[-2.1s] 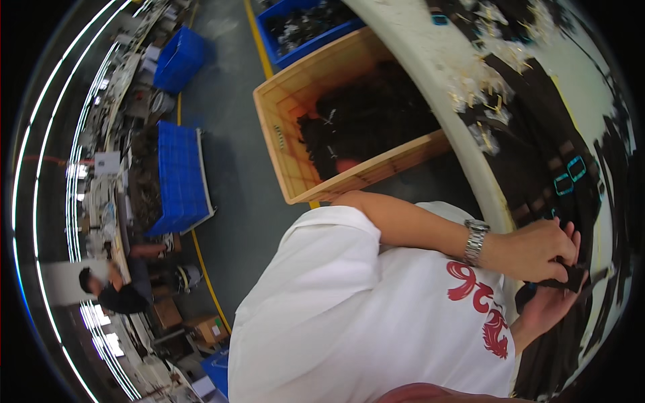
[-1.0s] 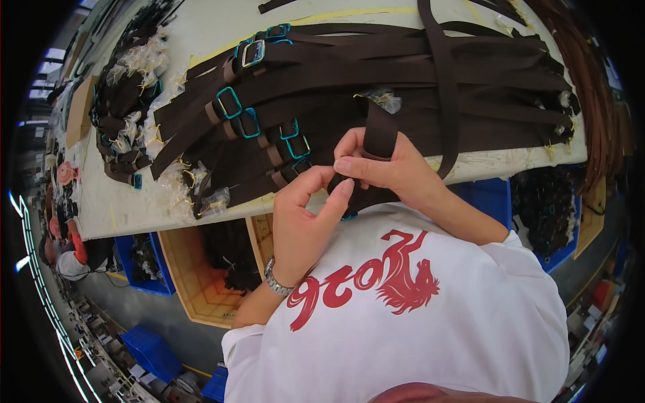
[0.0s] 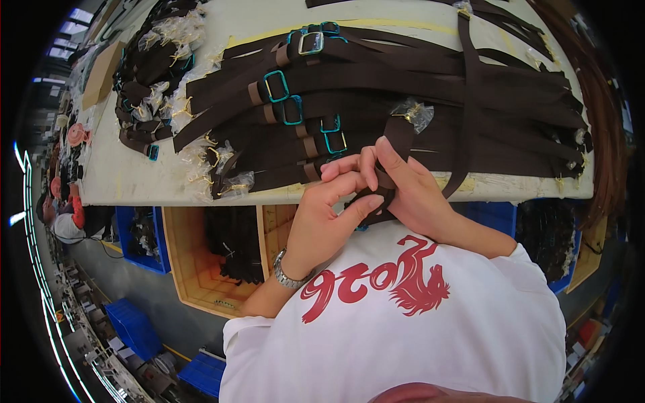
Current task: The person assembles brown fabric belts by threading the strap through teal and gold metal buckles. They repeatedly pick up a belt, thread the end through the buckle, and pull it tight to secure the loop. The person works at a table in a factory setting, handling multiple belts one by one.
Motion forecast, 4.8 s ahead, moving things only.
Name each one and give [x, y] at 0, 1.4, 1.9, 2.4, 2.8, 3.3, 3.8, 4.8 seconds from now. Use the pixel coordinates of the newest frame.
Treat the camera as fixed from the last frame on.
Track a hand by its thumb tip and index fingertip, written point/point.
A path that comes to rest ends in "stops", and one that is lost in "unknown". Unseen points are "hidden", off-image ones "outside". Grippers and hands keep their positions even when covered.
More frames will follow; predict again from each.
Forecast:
brown belt with teal buckle: [375, 201] [351, 220] [344, 258] [360, 273] [358, 259] [345, 241] [372, 241] [372, 250]
left hand: [377, 199]/[372, 192] [302, 217]/[297, 230] [280, 231]/[290, 232] [288, 245]/[275, 256] [344, 283]/[334, 256] [319, 269]/[321, 231] [362, 284]/[363, 233] [353, 273]/[347, 247]
right hand: [387, 132]/[376, 186] [348, 240]/[341, 211] [354, 258]/[355, 246] [388, 284]/[396, 276] [376, 260]/[383, 255] [355, 257]/[358, 253] [364, 263]/[387, 274] [375, 269]/[386, 250]

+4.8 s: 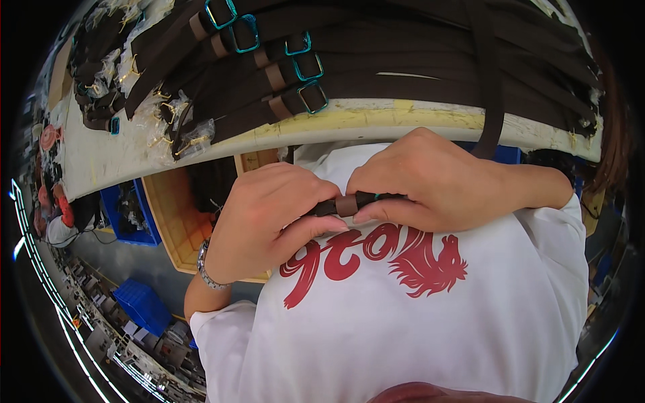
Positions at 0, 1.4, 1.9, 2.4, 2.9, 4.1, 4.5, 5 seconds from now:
brown belt with teal buckle: [363, 201] outside outside outside outside hidden hidden hidden
long brown fabric strap: hidden outside outside outside hidden [374, 143] [381, 145] [342, 103]
short brown strap with gold buckle: hidden hidden hidden [90, 67] [55, 83] [296, 155] [313, 146] [302, 152]
left hand: [340, 235]/[331, 202] [128, 53]/[124, 51] [107, 73]/[107, 73] [100, 78]/[102, 64] unknown

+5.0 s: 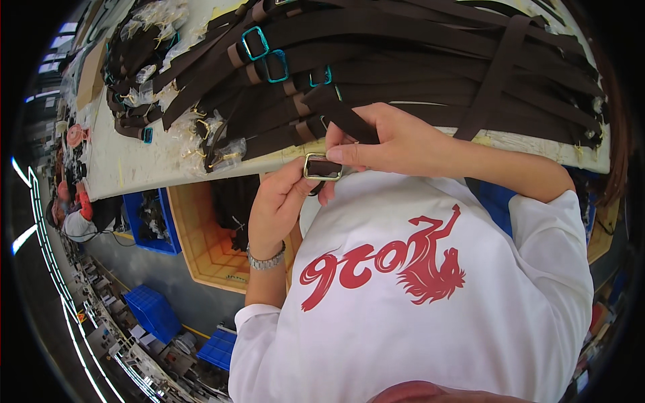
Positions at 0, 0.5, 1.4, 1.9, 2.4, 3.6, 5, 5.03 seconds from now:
long brown fabric strap: [358, 126] [349, 132] [375, 164] [361, 188] [369, 208] [360, 191] [383, 190] [384, 194]
short brown strap with gold buckle: [322, 168] [321, 171] [322, 167] [318, 182] [336, 212] [316, 194] [336, 200] [337, 203]
left hand: [316, 176]/[328, 171] [335, 188]/[317, 142] [328, 194]/[305, 144] [330, 207]/[314, 154] [339, 236]/[335, 189] [320, 207]/[312, 171] [319, 197]/[319, 197] [322, 201]/[322, 202]
right hand: [329, 157]/[345, 160] [332, 160]/[343, 157] [345, 137]/[340, 162] [334, 168]/[348, 207] [354, 206]/[366, 230] [335, 206]/[332, 192] [360, 205]/[342, 197] [361, 206]/[343, 199]

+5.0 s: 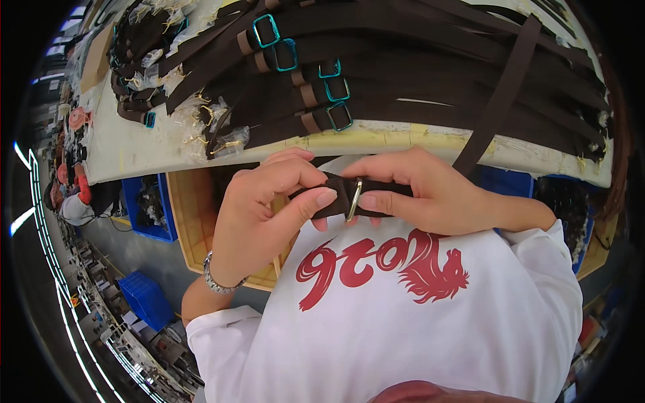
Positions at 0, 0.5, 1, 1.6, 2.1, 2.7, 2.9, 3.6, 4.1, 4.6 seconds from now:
long brown fabric strap: [388, 191] [396, 211] [385, 225] [382, 207] [393, 204] [392, 202] [378, 206] [304, 200] [255, 147] [327, 40]
short brown strap with gold buckle: [341, 197] [360, 232] [358, 227] [345, 213] [353, 213] [350, 213] [339, 240] [252, 253] [216, 279] [311, 132]
left hand: [326, 195]/[325, 196] [345, 238]/[342, 237] [343, 229]/[343, 225] [340, 220]/[337, 225] [348, 220]/[353, 221] [335, 211]/[336, 196] [345, 224]/[340, 193] [157, 255]/[194, 242] [105, 282]/[143, 275] [302, 82]/[322, 88]
right hand: [364, 203]/[346, 194] [375, 225]/[362, 218] [369, 215]/[363, 211] [366, 234]/[352, 195] [373, 232]/[359, 191] [370, 237]/[360, 201] [359, 249]/[345, 217] [326, 209]/[291, 171] [341, 69]/[271, 44] [352, 29]/outside

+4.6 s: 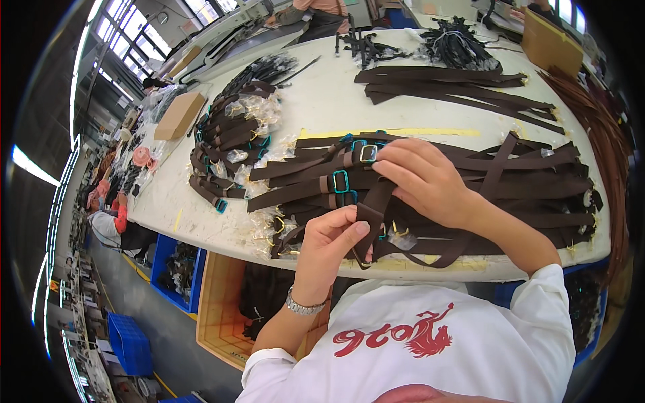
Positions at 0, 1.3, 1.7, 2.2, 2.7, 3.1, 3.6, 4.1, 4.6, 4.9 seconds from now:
long brown fabric strap: [381, 201] [398, 240] [403, 259] [404, 255] [402, 254] [396, 245] [390, 242] [388, 252] [388, 254] [390, 263]
short brown strap with gold buckle: [365, 254] [368, 253] [369, 262] [378, 252] [376, 254] [384, 252] [384, 245] [383, 262] [384, 266] [387, 275]
left hand: [365, 225]/[374, 229] [370, 231]/[378, 237] [380, 233]/[386, 236] [385, 240]/[387, 233] [379, 240]/[380, 239] [386, 247]/[387, 249] [386, 237]/[388, 231] [384, 244]/[382, 232] [375, 244]/[374, 219] [378, 246]/[377, 221]
right hand: [394, 194]/[391, 173] [390, 204]/[363, 196] [380, 215]/[379, 225] [375, 222]/[383, 224] [369, 222]/[377, 224] [385, 197]/[375, 226] [393, 203]/[367, 218] [388, 219]/[367, 235] [381, 229]/[372, 241] [382, 239]/[378, 251]

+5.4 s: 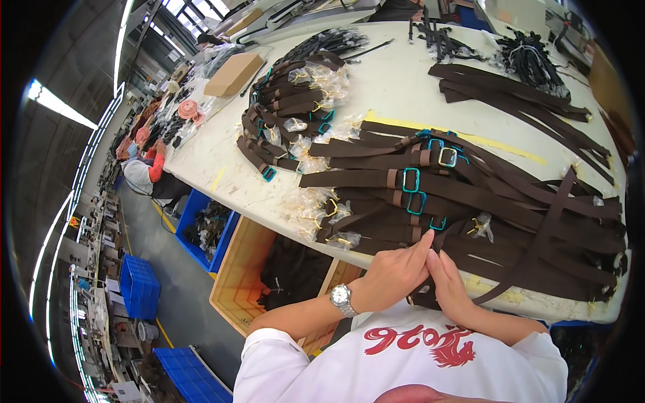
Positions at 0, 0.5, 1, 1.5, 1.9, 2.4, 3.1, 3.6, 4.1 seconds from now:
long brown fabric strap: [426, 289] [436, 310] [435, 283] [430, 302] [436, 304] [440, 314] [441, 321] [443, 325] [444, 310]
short brown strap with gold buckle: [421, 296] [439, 327] [413, 283] [404, 297] [415, 302] [424, 310] [417, 324] [414, 338] [424, 321]
left hand: [425, 265]/[432, 231] [396, 295]/[399, 280] [392, 274]/[387, 292] [392, 285]/[378, 305] [391, 268]/[396, 275] [368, 266]/[354, 276] [407, 332]/[410, 319] [392, 321]/[400, 316] [418, 335]/[430, 302]
right hand: [430, 254]/[420, 262] [418, 284]/[413, 307] [423, 300]/[429, 271] [416, 313]/[422, 302] [427, 316]/[434, 316] [446, 328]/[461, 324] [433, 326]/[439, 326] [435, 353]/[429, 339] [424, 318]/[436, 335]

